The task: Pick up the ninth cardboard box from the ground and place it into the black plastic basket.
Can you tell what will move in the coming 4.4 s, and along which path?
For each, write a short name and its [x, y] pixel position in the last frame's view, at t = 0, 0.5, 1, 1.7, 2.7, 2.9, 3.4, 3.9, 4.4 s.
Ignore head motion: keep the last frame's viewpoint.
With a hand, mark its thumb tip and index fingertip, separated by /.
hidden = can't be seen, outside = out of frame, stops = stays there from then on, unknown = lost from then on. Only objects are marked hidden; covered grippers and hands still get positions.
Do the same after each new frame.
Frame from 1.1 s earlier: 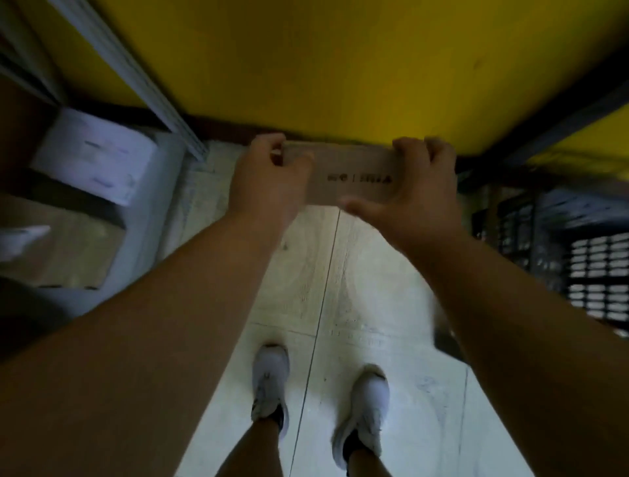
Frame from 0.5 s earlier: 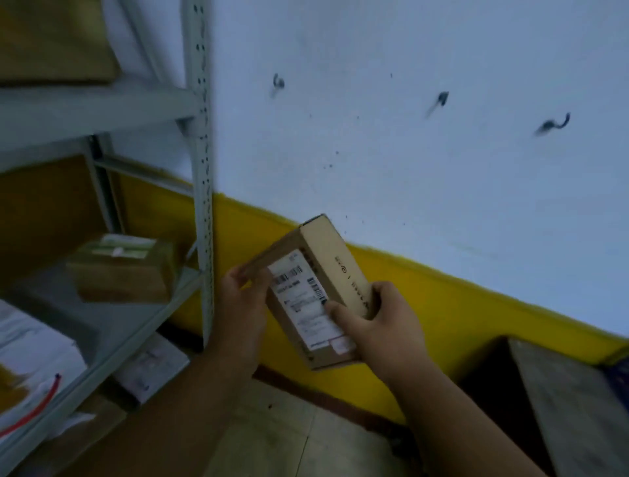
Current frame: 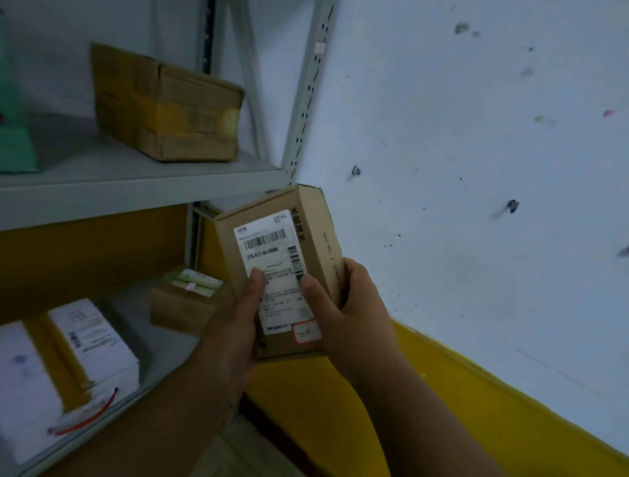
small cardboard box with white shipping label: [280, 270] outside hidden hidden hidden hidden hidden hidden hidden
right hand: [301, 279]/[319, 269] outside/[77, 387] unknown

